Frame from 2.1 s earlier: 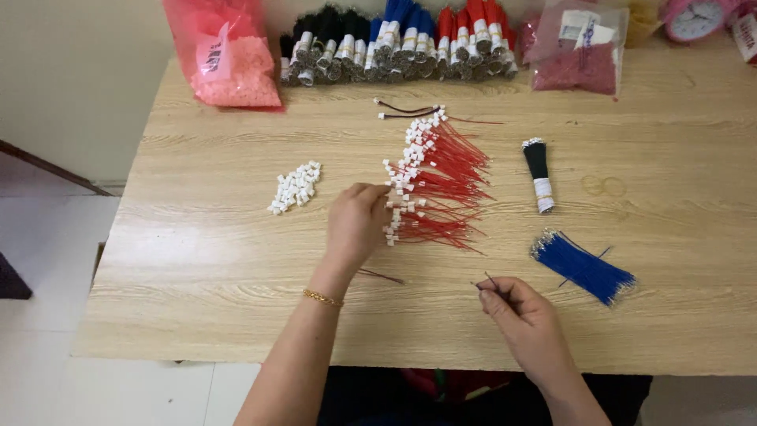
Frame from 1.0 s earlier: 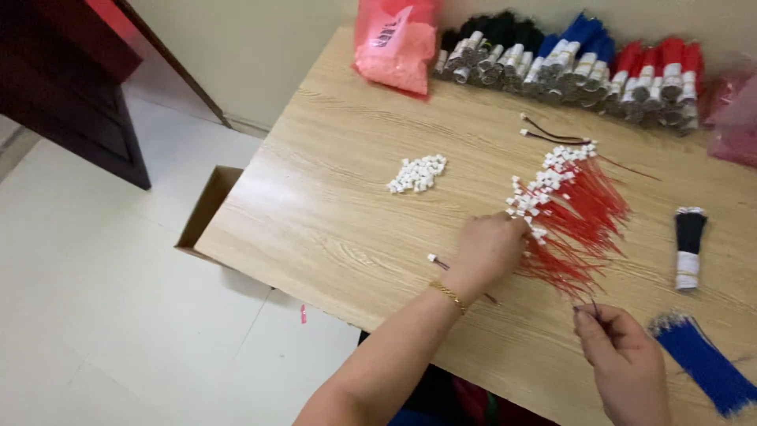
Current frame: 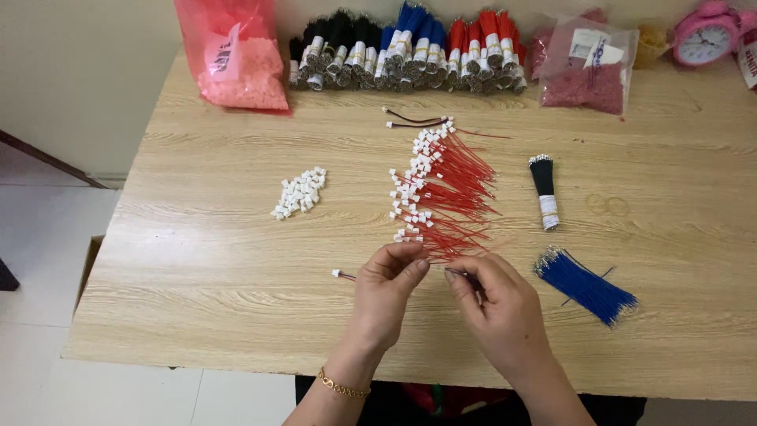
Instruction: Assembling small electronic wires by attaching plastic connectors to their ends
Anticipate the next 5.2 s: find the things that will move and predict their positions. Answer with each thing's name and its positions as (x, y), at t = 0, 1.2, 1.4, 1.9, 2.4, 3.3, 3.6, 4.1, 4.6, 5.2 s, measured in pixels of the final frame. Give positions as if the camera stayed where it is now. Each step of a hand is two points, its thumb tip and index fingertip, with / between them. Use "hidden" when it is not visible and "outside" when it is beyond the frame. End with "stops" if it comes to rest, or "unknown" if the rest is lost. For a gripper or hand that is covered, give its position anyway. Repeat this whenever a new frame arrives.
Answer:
red wire with white connector: (445, 262) (432, 240) (434, 242) (435, 241) (412, 250) (413, 298) stops
red wire with white connector: hidden hidden hidden hidden hidden (419, 226) (433, 221) (428, 250) (431, 261) (437, 263)
single blue wire: (457, 271) (447, 241) (449, 244) (440, 240) (408, 245) (410, 297) stops
single blue wire: (470, 278) (464, 248) (462, 251) (461, 251) (486, 238) (431, 225) (458, 224) (440, 254) (441, 263) (445, 264)
left hand: (426, 266)/(419, 251) (415, 239)/(421, 231) (420, 241)/(425, 235) (418, 241)/(423, 240) (377, 250)/(380, 246) (407, 238)/(403, 235) (415, 234)/(414, 230) (410, 241)/(418, 242) (418, 250)/(425, 253) (422, 253)/(430, 254)
right hand: (451, 275)/(449, 266) (440, 247)/(440, 250) (442, 250)/(445, 251) (437, 249)/(438, 252) (472, 229)/(467, 237) (432, 232)/(431, 225) (448, 226)/(447, 220) (441, 251)/(439, 251) (440, 264)/(439, 272) (448, 269)/(451, 275)

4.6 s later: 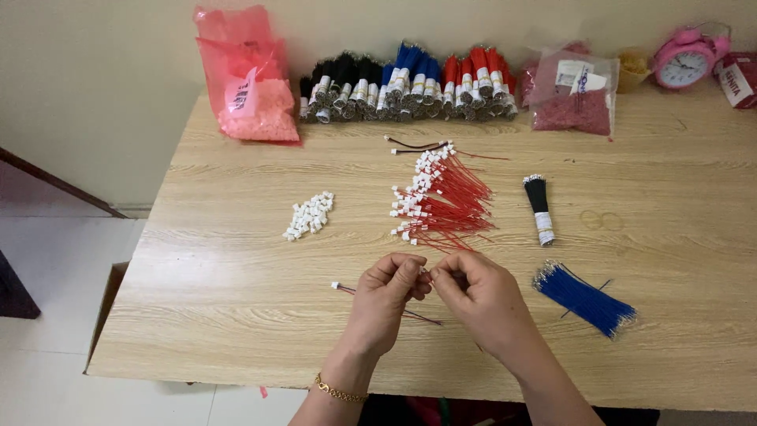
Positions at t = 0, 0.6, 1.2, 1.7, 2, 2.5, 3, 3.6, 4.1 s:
red wire with white connector: (427, 272) (435, 275) (415, 268) (400, 294) (386, 288) (393, 291) (362, 285) stops
single blue wire: (435, 273) (439, 274) (417, 268) (401, 288) (386, 284) (393, 283) (364, 285) stops
single blue wire: hidden hidden hidden hidden hidden hidden (559, 279) (478, 288) (516, 327)
left hand: (416, 263)/(423, 267) (420, 266)/(427, 267) (404, 262)/(407, 263) (369, 279)/(368, 278) (349, 277)/(348, 277) (368, 282)/(367, 278) (432, 288)/(435, 269) (455, 277)/(458, 280) (434, 282)/(436, 285)
right hand: (435, 275)/(435, 283) (443, 279)/(447, 285) (421, 273)/(421, 275) (540, 276)/(545, 266) (581, 298)/(588, 280) (575, 297)/(577, 292) (562, 284)/(557, 281) (500, 300)/(494, 296) (547, 273)/(542, 284)

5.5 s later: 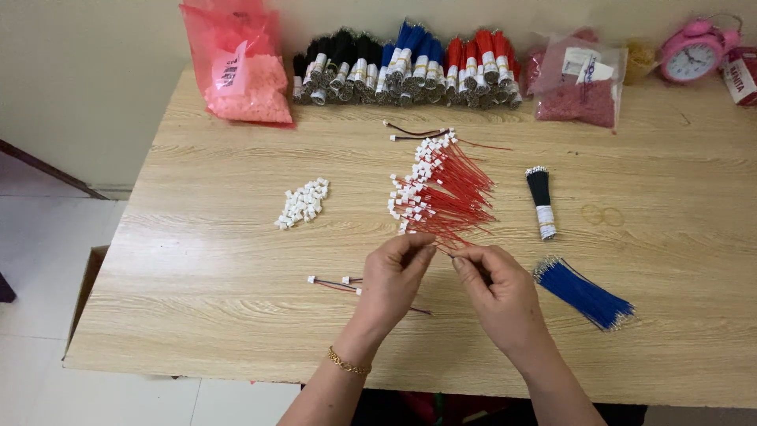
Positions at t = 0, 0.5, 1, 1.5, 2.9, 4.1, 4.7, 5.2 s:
red wire with white connector: (444, 247) (437, 248) (435, 262) (435, 265) (399, 278) (402, 278) hidden hidden
red wire with white connector: hidden hidden hidden hidden hidden hidden (466, 258) (447, 268)
single blue wire: (455, 257) (451, 256) (447, 263) (449, 265) (410, 267) hidden hidden hidden
small bunch of blue wires: hidden hidden hidden hidden hidden (617, 246) (520, 255) (480, 267)
left hand: (432, 250)/(434, 239) (423, 253)/(426, 242) (424, 262)/(429, 253) (423, 265)/(429, 255) (384, 267)/(387, 258) (425, 227)/(422, 222) (448, 256)/(455, 249) (438, 277)/(435, 260)
right hand: (459, 264)/(454, 259) (455, 260)/(452, 257) (451, 263)/(452, 264) (450, 266)/(452, 268) (455, 275)/(451, 262) (623, 258)/(619, 253) (502, 259)/(499, 253) (466, 268)/(467, 266)

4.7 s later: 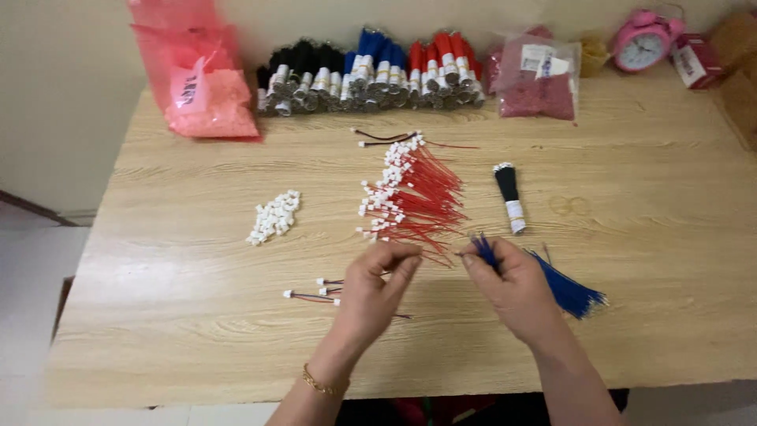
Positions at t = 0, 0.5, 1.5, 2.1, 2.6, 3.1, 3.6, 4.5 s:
red wire with white connector: (433, 259) (418, 270) (412, 275) (361, 269) (375, 261) hidden hidden hidden
red wire with white connector: hidden hidden hidden hidden hidden (404, 245) (417, 264) (418, 268)
small bunch of blue wires: (486, 252) (446, 267) (430, 275) (475, 237) (465, 256) (455, 257) (445, 267) (446, 272)
left hand: (416, 258)/(421, 252) (409, 280)/(405, 264) (406, 282)/(402, 272) (335, 281)/(337, 271) (373, 246)/(370, 237) (374, 243)/(373, 235) (409, 270)/(413, 260) (408, 273)/(409, 265)
right hand: (469, 257)/(467, 252) (432, 270)/(435, 267) (422, 282)/(433, 277) (470, 247)/(461, 244) (456, 261)/(454, 257) (443, 261)/(440, 262) (430, 271)/(426, 271) (431, 277)/(432, 272)

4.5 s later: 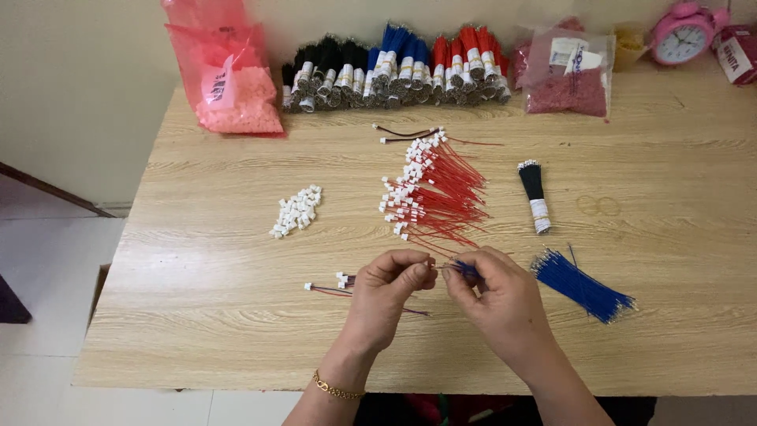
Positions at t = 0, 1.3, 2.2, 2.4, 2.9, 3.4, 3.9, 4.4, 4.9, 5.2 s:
red wire with white connector: (436, 265) (422, 275) hidden hidden hidden hidden hidden hidden hidden hidden
red wire with white connector: hidden hidden (430, 254) (430, 251) (431, 274) (427, 275) (422, 280) hidden hidden hidden
red wire with white connector: hidden hidden hidden hidden hidden hidden hidden hidden (426, 232) (419, 268)
small bunch of blue wires: (465, 270) (442, 278) (477, 260) (474, 259) (458, 273) (455, 278) (442, 280) (479, 248) (473, 257) (468, 262)
left hand: (426, 269)/(427, 262) (414, 282)/(417, 274) (406, 246)/(405, 243) (405, 250)/(405, 241) (421, 276)/(422, 264) (413, 278)/(418, 267) (413, 280)/(415, 273) (396, 236)/(397, 228) (402, 230)/(404, 225) (419, 257)/(420, 246)
right hand: (449, 274)/(450, 269) (427, 282)/(431, 281) (462, 264)/(463, 259) (457, 264)/(456, 261) (443, 277)/(444, 273) (438, 282)/(441, 281) (431, 279)/(429, 273) (470, 251)/(466, 250) (458, 253)/(453, 256) (450, 257)/(445, 259)

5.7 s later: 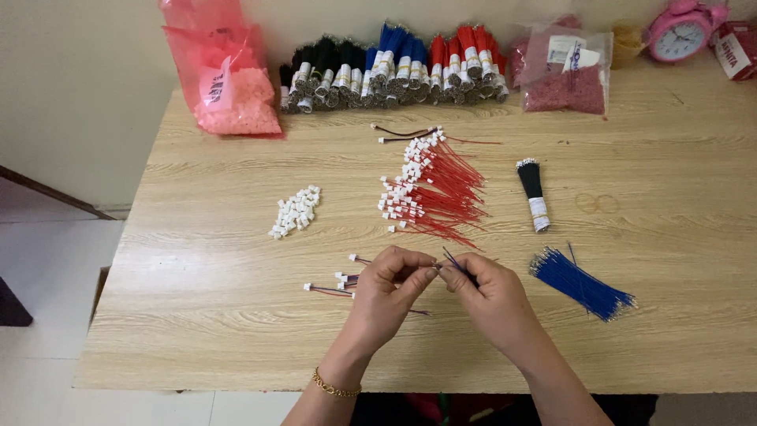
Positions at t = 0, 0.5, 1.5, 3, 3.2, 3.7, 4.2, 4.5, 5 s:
red wire with white connector: hidden hidden hidden hidden hidden (435, 230) (437, 236) (433, 248) (430, 267)
small bunch of blue wires: (461, 269) (464, 268) (444, 271) (492, 229) (464, 250) (482, 250) (472, 255) (469, 260) (455, 266)
left hand: (433, 270)/(433, 265) (423, 267)/(423, 256) (411, 259)/(419, 273) (369, 249)/(363, 241) (406, 232)/(402, 221) (414, 229)/(411, 225) (413, 235)/(413, 233) (410, 248)/(411, 242) (416, 269)/(419, 261)
right hand: (443, 272)/(441, 273) (444, 272)/(442, 268) (441, 276)/(442, 271) (485, 236)/(479, 238) (460, 253)/(458, 252) (466, 252)/(465, 248) (457, 256)/(452, 257) (453, 262)/(453, 261) (443, 270)/(442, 265)

